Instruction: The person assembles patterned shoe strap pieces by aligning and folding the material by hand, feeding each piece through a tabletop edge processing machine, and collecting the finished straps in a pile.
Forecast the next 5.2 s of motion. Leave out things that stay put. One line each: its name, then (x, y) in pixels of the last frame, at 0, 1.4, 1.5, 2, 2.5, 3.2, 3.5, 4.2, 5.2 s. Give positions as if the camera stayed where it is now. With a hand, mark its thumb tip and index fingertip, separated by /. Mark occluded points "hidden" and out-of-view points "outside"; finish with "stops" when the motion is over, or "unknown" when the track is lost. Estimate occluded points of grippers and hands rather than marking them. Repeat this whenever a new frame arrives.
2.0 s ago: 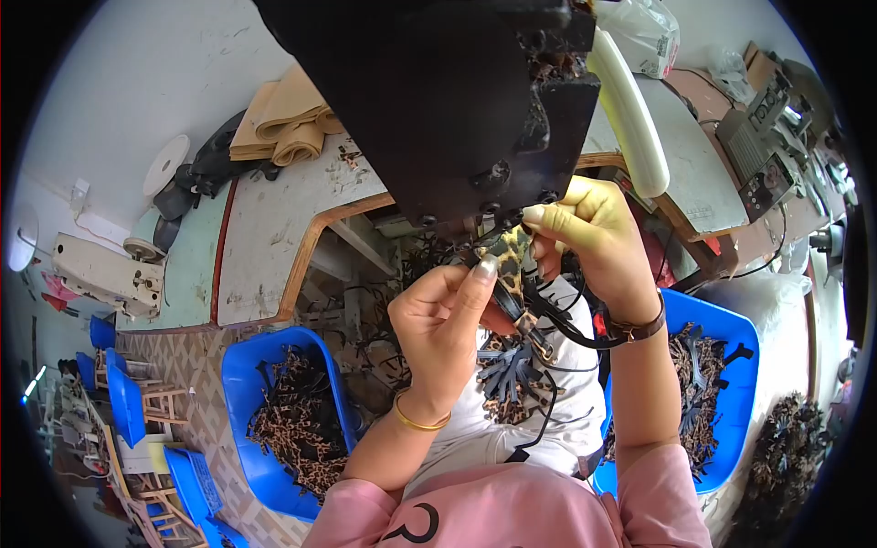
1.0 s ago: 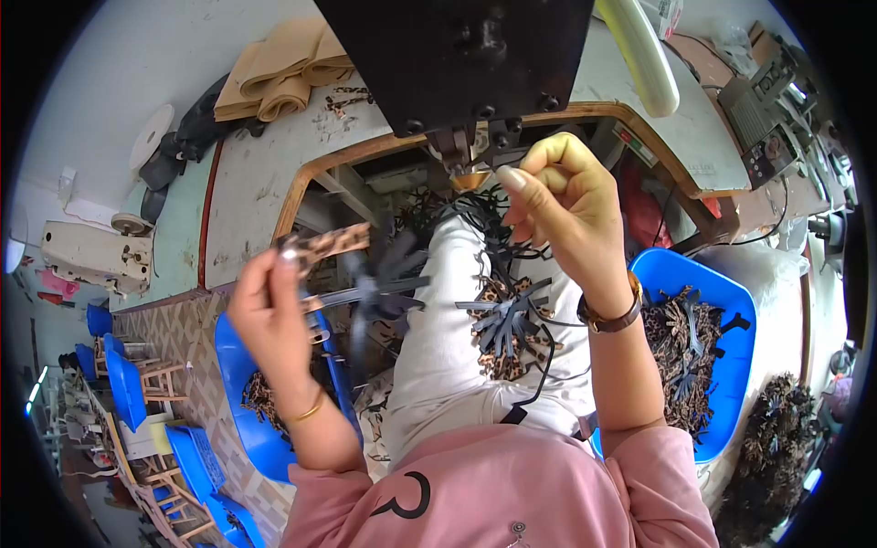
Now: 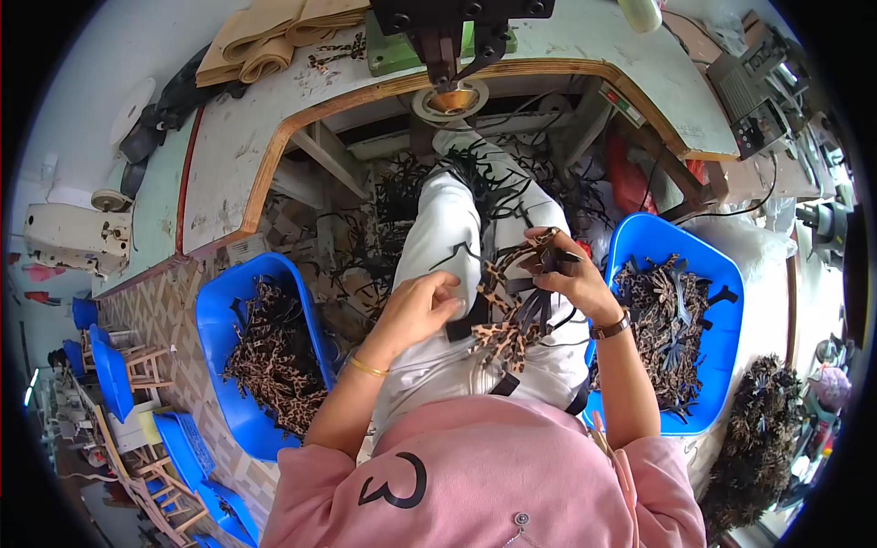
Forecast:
leopard-print shoe strap: (528, 274) (478, 238) (479, 253) (503, 242) (510, 247) (487, 113) (473, 111) (466, 112) (374, 120)
left hand: (458, 305)/(455, 282) (478, 253)/(494, 231) (466, 261)/(480, 252) (463, 217)/(464, 208) (515, 235)/(499, 233) (474, 119)/(481, 150) (436, 113)/(454, 140) (450, 114)/(464, 112) (298, 119)/(304, 134)
right hand: (541, 285)/(526, 241) (503, 244)/(487, 207) (505, 254)/(493, 216) (549, 238)/(544, 200) (554, 244)/(561, 227) (512, 85)/(527, 92) (514, 81)/(508, 66) (519, 84)/(512, 64) (502, 65)/(518, 77)

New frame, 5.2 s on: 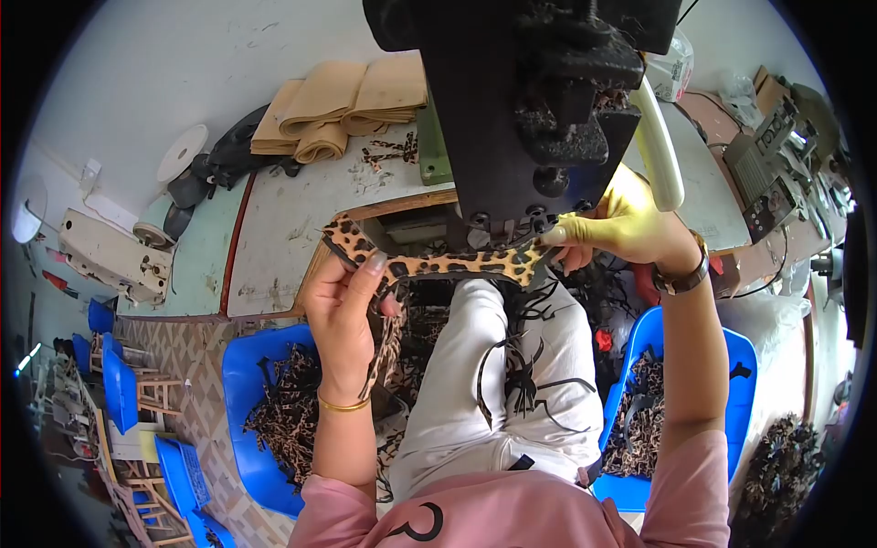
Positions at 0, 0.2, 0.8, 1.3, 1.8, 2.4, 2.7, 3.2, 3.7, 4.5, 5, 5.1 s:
leopard-print shoe strap: (438, 263) (427, 258) (494, 329) (545, 279) (547, 262) (491, 259) (474, 261) (498, 269) (534, 273) (521, 253) (512, 268) (504, 265)
left hand: (375, 256)/(379, 269) (355, 236)/(352, 261) (465, 323)/(451, 287) (517, 285)/(518, 298) (523, 269)/(530, 283) (455, 261)/(467, 266) (432, 253)/(441, 255) (488, 262)/(489, 269) (512, 270)/(509, 284) (435, 254)/(433, 273) (465, 278)/(464, 285) (504, 278)/(509, 290)
right hand: (550, 231)/(560, 236) (534, 251)/(534, 246) (499, 339)/(545, 251) (587, 277)/(564, 293) (588, 256)/(568, 275) (527, 259)/(524, 239) (505, 284)/(516, 230) (520, 270)/(533, 211) (541, 261)/(530, 208) (584, 237)/(579, 219) (531, 255)/(571, 237) (523, 255)/(554, 239)

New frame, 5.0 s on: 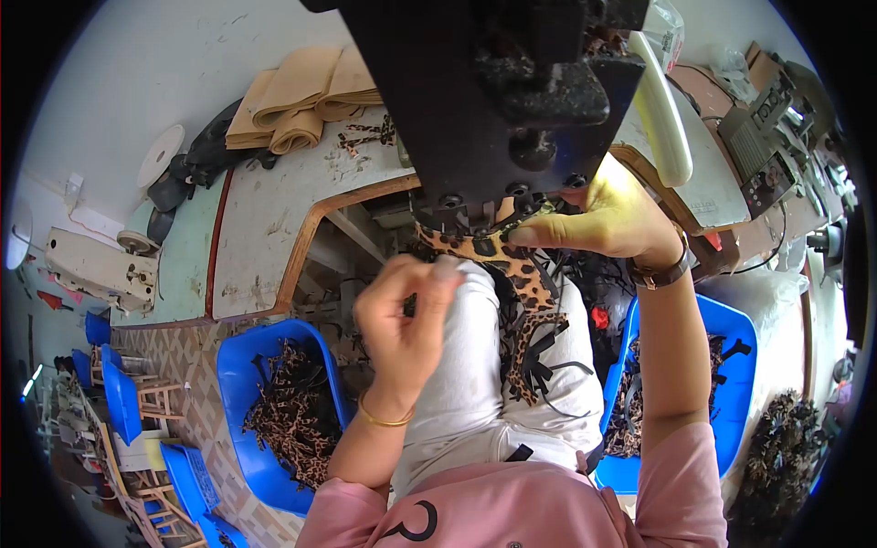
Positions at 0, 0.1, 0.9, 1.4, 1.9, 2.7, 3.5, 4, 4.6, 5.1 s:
leopard-print shoe strap: (496, 255) (488, 252) (508, 292) (514, 270) (500, 261) (521, 258) (329, 346) hidden hidden hidden
leopard-print shoe strap: (532, 359) (532, 359) (532, 359) (532, 359) (532, 359) (532, 359) (532, 359) (525, 373) (545, 252) (515, 241)
left hand: (445, 267)/(445, 275) (488, 266)/(495, 279) (487, 296)/(485, 287) (493, 263)/(495, 269) (468, 265)/(479, 267) (492, 264)/(501, 278) (257, 338)/(268, 347) (359, 379)/(362, 375) (507, 265)/(507, 268) (473, 264)/(475, 274)
right hand: (517, 239)/(562, 216) (507, 240)/(542, 219) (542, 290)/(551, 284) (541, 285)/(533, 262) (515, 295)/(500, 260) (542, 187)/(546, 196) (546, 252)/(553, 241) (545, 348)/(540, 331) (573, 248)/(556, 264) (551, 231)/(535, 228)

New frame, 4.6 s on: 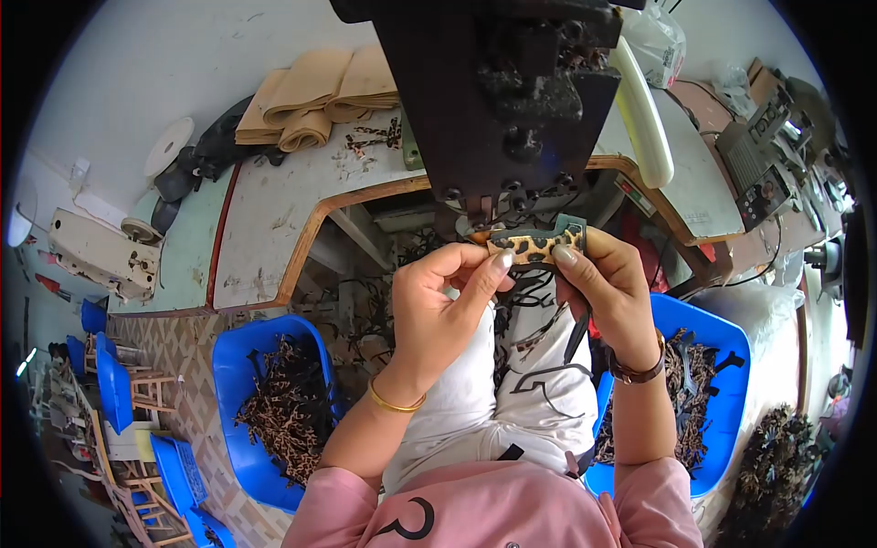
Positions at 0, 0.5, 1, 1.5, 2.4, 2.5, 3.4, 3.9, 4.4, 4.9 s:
leopard-print shoe strap: (537, 247) (510, 233) (465, 241) (471, 260) (505, 231) (496, 234) (468, 248) (487, 271) (497, 271) (493, 254)
left hand: (502, 260)/(502, 264) (470, 258)/(472, 268) (412, 236)/(412, 240) (431, 244)/(429, 256) (429, 245)/(425, 261) (411, 245)/(407, 263) (450, 253)/(452, 281) (477, 292)/(475, 266) (487, 280)/(482, 277) (481, 254)/(494, 264)
right hand: (564, 246)/(548, 261) (544, 229)/(529, 227) (497, 263)/(498, 213) (504, 260)/(527, 178) (558, 230)/(569, 187) (554, 252)/(557, 208) (517, 249)/(534, 221) (533, 289)/(537, 280) (535, 291)/(531, 272) (514, 287)/(507, 256)

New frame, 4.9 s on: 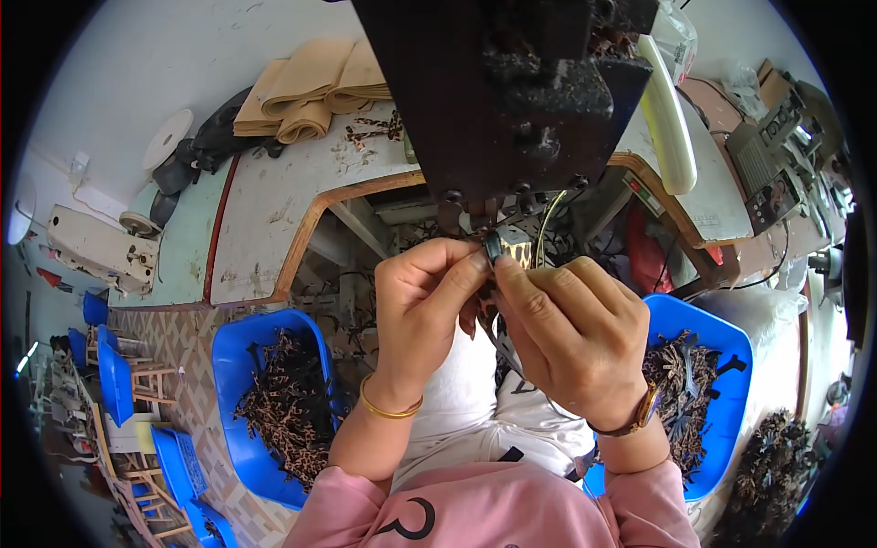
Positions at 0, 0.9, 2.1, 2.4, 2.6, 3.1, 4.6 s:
leopard-print shoe strap: (499, 263) (515, 260) (509, 344) (543, 327) (555, 317) (515, 351) (471, 243)
left hand: (485, 258)/(499, 269) (486, 254)/(493, 268) (486, 338)/(510, 339) (495, 346)/(517, 350) (486, 335)/(500, 339) (501, 329)/(504, 310) (444, 247)/(446, 261)
right hand: (520, 295)/(513, 263) (535, 197)/(537, 211) (528, 329)/(512, 287) (596, 272)/(590, 223) (560, 302)/(557, 292) (536, 314)/(534, 290) (579, 228)/(582, 205)

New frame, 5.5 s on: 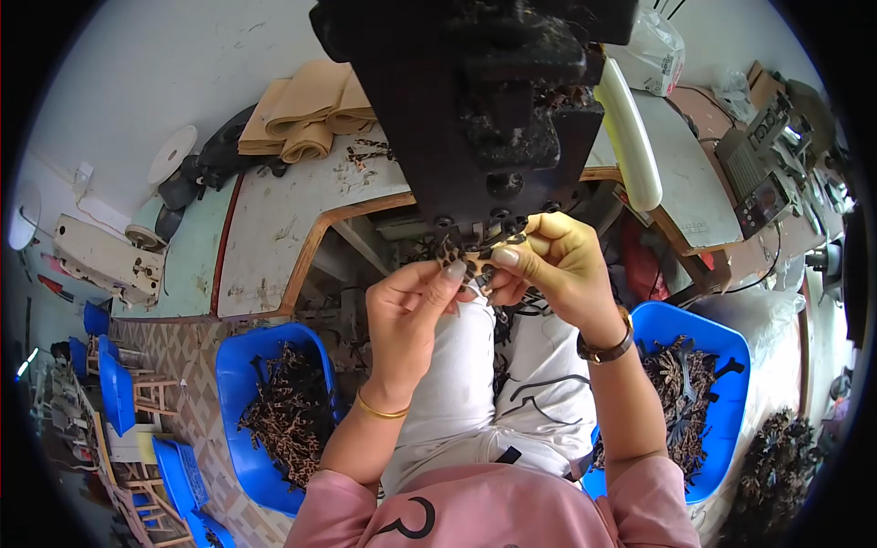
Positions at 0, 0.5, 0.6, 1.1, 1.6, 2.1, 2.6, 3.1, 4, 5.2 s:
leopard-print shoe strap: (476, 264) (236, 334) (203, 365) hidden hidden hidden hidden hidden hidden hidden
bunch of leopard-print straps: (674, 400) (674, 400) (674, 400) (674, 400) (668, 408) (671, 398) (715, 436) (759, 441) (468, 391) (484, 392)
left hand: (456, 273)/(468, 280) (199, 373)/(198, 361) (185, 403)/(189, 397) outside (312, 394)/(296, 386) (331, 376)/(323, 375) (357, 386)/(346, 375) (451, 414)/(448, 385) (421, 391)/(407, 366) (456, 405)/(445, 354)
right hand: (504, 247)/(500, 243) (503, 541)/(531, 485) outside (563, 522)/(557, 511) (672, 401)/(669, 425) (653, 402)/(671, 411) (735, 440)/(739, 434) (787, 461)/(784, 445) (514, 425)/(509, 418) (494, 421)/(505, 408)

